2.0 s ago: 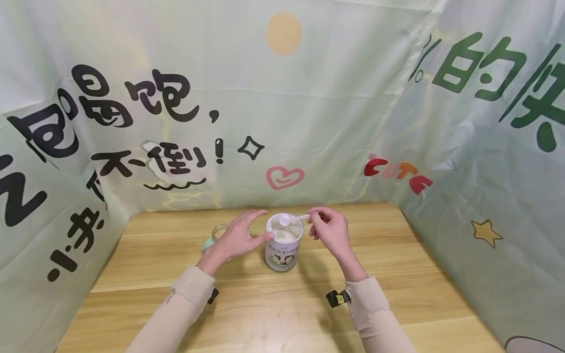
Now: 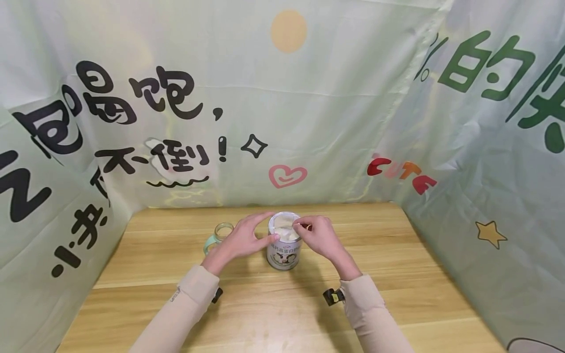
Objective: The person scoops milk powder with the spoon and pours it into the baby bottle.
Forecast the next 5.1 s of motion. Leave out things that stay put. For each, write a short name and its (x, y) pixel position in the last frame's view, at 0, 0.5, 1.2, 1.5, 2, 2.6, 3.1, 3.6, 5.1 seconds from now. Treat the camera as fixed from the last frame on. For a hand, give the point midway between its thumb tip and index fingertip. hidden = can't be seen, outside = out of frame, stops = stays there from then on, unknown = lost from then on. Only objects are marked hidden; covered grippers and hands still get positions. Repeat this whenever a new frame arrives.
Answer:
small white plastic measuring spoon: (289, 229) (288, 232) (287, 233) (288, 233) (290, 227) (291, 227) (292, 225) (296, 219) (256, 208)
right hand: (298, 227) (295, 230) (294, 231) (295, 230) (303, 219) (303, 218) (304, 217) (312, 209) (272, 202)

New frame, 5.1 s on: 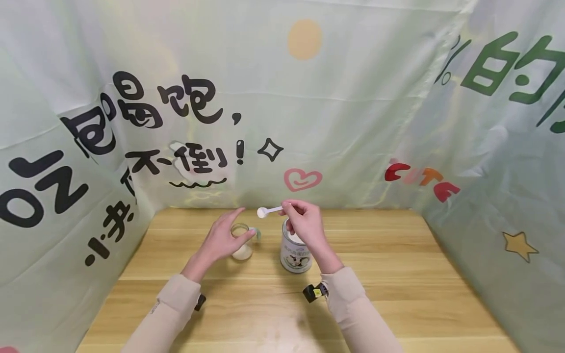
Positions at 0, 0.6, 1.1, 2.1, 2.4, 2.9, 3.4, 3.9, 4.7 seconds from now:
small white plastic measuring spoon: (270, 210) (259, 214) (250, 220) (247, 225) stops
left hand: (254, 219) (249, 225) (247, 230) stops
right hand: (286, 204) (274, 209) (263, 217) (260, 224) (260, 225) (259, 226) (259, 228) (260, 229) (262, 224)

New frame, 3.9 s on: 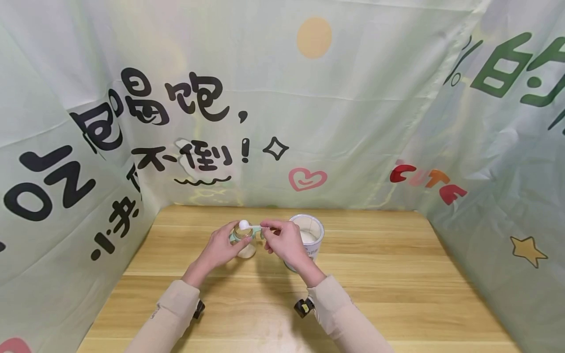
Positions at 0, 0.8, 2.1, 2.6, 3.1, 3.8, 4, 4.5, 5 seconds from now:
small white plastic measuring spoon: (252, 226) (254, 224) (280, 214) (293, 214) (303, 216) (313, 222) (313, 224) (309, 227) (307, 231)
left hand: (251, 231) (251, 230) (262, 219) (271, 219) (282, 220) (296, 224) (298, 226) unknown
right hand: (265, 228) (267, 223) (300, 209) (313, 209) (323, 211) (331, 217) (329, 219) (323, 218) (318, 221)

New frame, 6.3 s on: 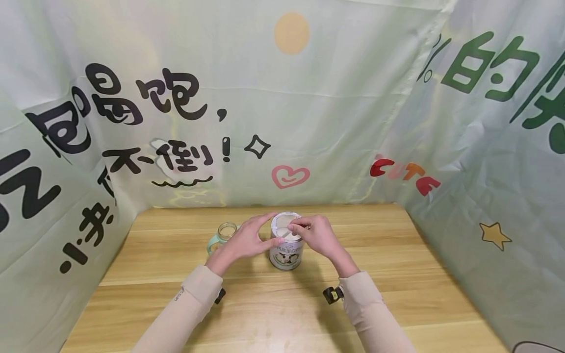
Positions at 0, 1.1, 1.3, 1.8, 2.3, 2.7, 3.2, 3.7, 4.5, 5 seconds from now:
small white plastic measuring spoon: (289, 232) (293, 228) (293, 228) (294, 225) (297, 223) (298, 221) (291, 215) (275, 214) (251, 216) (242, 219)
left hand: (285, 226) (285, 227) (286, 227) (286, 227) (286, 227) (284, 224) (270, 217) (253, 216) (239, 223) (235, 227)
right hand: (293, 228) (306, 220) (307, 219) (310, 217) (314, 213) (315, 210) (310, 205) (294, 204) (267, 208) (257, 213)

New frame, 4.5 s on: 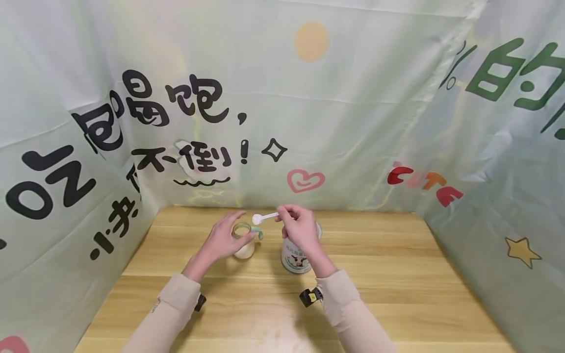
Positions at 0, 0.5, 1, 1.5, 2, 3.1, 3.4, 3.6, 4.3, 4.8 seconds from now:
small white plastic measuring spoon: (266, 217) (257, 220) (252, 222) (251, 223) (251, 224) stops
right hand: (281, 210) (271, 214) (265, 218) (263, 220) (261, 222) (261, 224) stops

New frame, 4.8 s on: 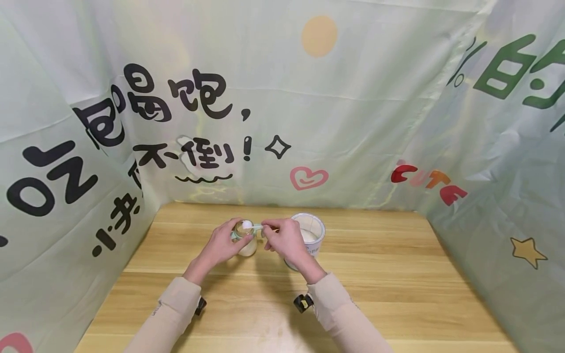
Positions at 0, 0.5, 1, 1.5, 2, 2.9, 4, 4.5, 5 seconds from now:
small white plastic measuring spoon: (254, 227) (256, 223) (262, 219) (272, 217) (281, 216) (303, 216) (314, 223) stops
left hand: (253, 229) (253, 230) (254, 226) (260, 221) (265, 220) (283, 222) (297, 227) (303, 228) (304, 228)
right hand: (266, 226) (269, 220) (277, 216) (289, 212) (299, 211) (323, 213) (333, 219) (333, 223) (327, 223)

